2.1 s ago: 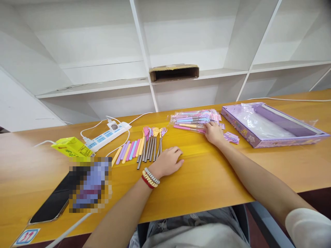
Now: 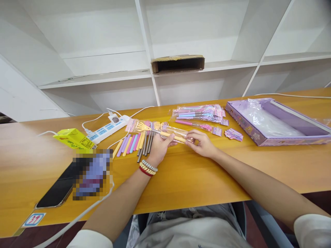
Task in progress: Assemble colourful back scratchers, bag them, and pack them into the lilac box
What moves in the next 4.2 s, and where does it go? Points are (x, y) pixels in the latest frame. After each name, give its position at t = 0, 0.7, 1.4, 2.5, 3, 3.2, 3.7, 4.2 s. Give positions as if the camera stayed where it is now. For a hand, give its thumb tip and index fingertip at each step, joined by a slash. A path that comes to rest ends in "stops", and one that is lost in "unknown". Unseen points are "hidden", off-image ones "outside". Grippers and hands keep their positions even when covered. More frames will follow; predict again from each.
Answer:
yellow telescopic back scratcher: (160, 132) (164, 132) (168, 135) (181, 134) (198, 121) (195, 124) (199, 136) (197, 138)
yellow handle grip: (176, 138) (179, 136) (180, 138) (192, 137) (205, 126) (203, 129) (206, 149) (186, 147)
clear plastic bag: (157, 131) (153, 131) (153, 130) (159, 130) (161, 144) (174, 153) (174, 164) (173, 159)
small pink label card: (131, 125) (124, 127) (125, 128) (131, 125) (137, 113) (164, 115) (184, 130) (173, 128)
left hand: (175, 135)/(170, 133) (166, 130)/(166, 131) (168, 131)/(170, 134) (162, 128)/(164, 129) (154, 127)/(154, 129) (173, 138)/(172, 133) (180, 151)/(178, 137) (177, 146)/(176, 144)
right hand: (187, 144)/(184, 140) (191, 140)/(189, 139) (190, 143)/(188, 142) (195, 139)/(193, 139) (202, 127)/(201, 125) (200, 129)/(198, 127) (196, 135)/(202, 139) (196, 137)/(197, 136)

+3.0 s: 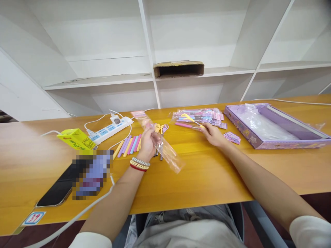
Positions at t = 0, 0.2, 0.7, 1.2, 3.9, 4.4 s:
yellow telescopic back scratcher: (198, 124) (195, 126) (198, 138) (196, 140) (231, 128) (179, 136)
yellow handle grip: (204, 129) (203, 132) (205, 151) (185, 148) (152, 123) (226, 109)
clear plastic bag: (161, 145) (174, 154) (174, 165) (173, 160) stops
small pink label card: (139, 115) (165, 118) (184, 133) (173, 130) stops
left hand: (155, 128)/(155, 131) (174, 140)/(172, 135) (180, 153)/(178, 139) (177, 147)/(176, 146) (152, 129)/(152, 132) (221, 117)/(219, 117)
right hand: (201, 130)/(200, 127) (199, 132)/(197, 130) (195, 137)/(201, 141) (195, 139)/(196, 138) (301, 120)/(281, 126) (256, 105)/(242, 111)

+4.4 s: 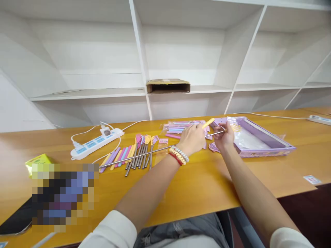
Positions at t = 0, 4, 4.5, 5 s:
yellow telescopic back scratcher: (168, 148) (183, 132) (142, 137) (142, 137)
yellow handle grip: (207, 124) (234, 133) (207, 132) (213, 132)
left hand: (203, 131)/(202, 131) (162, 142)/(164, 137) (140, 133)/(142, 135) (141, 133)/(143, 136)
right hand: (231, 121)/(221, 125) (232, 132)/(234, 132) (213, 130)/(215, 130) (218, 129)/(219, 129)

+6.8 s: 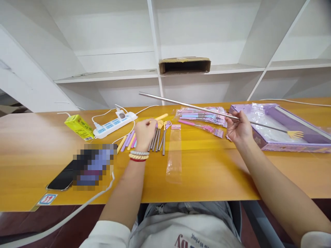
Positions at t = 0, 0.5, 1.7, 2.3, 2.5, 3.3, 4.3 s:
yellow telescopic back scratcher: (225, 115) (223, 120) (182, 124) (186, 133) (187, 133) (158, 133) hidden
yellow handle grip: (160, 118) (142, 133) stops
left hand: (154, 122)/(157, 126) (142, 135)/(137, 134) (129, 122)/(130, 128) (174, 128)/(170, 137) (179, 134)/(177, 139) (157, 137)/(153, 135) (164, 113)/(166, 115)
right hand: (241, 109)/(236, 113) (233, 112)/(230, 116) (266, 109)/(260, 116) (201, 128)/(201, 128) (202, 127)/(202, 126) (201, 132)/(200, 127) (156, 152)/(154, 150)

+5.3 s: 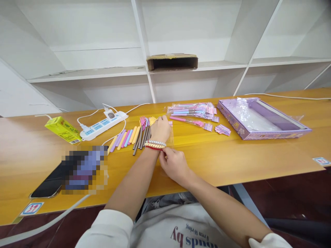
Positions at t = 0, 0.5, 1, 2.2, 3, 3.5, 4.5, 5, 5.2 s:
clear plastic bag: (170, 138) (170, 138) (170, 138) (169, 152) (184, 159) (179, 169) (177, 175) (182, 180) (174, 177)
small pink label card: (170, 123) (170, 123) (170, 123) (167, 124) (168, 134) (170, 135) (176, 137) (174, 138) (178, 137)
left hand: (167, 123)/(166, 121) (160, 115)/(161, 115) (158, 133)/(159, 133) (172, 150)/(172, 142) (176, 146)/(170, 133) (179, 152)/(178, 133) (174, 139)/(173, 129) (174, 140)/(175, 132) (174, 141)/(176, 131)
right hand: (162, 153)/(161, 155) (164, 144)/(165, 147) (195, 126)/(196, 117) (204, 119)/(200, 117) (198, 124)/(195, 120) (180, 137)/(177, 130) (183, 131)/(182, 132) (180, 137)/(180, 138) (182, 135)/(183, 136)

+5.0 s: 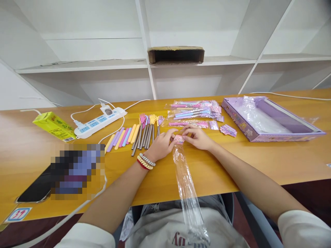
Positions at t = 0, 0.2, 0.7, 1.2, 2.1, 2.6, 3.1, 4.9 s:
clear plastic bag: (188, 189) (179, 185) (184, 177) (185, 181) (187, 186) (187, 189) (190, 151) hidden
small pink label card: (178, 139) (182, 139) (224, 118) (229, 130) stops
left hand: (177, 141)/(178, 132) (177, 141)/(179, 130) (173, 139)/(176, 128) (175, 141)/(179, 131) (179, 141)/(179, 138) (179, 143)/(180, 135) (165, 129)/(162, 125) (167, 134)/(165, 130)
right hand: (184, 138)/(183, 139) (185, 135)/(186, 137) (229, 118)/(228, 118) (205, 121)/(204, 121) (182, 144)/(183, 143) (182, 143)/(185, 144) (180, 146)/(179, 127) unknown

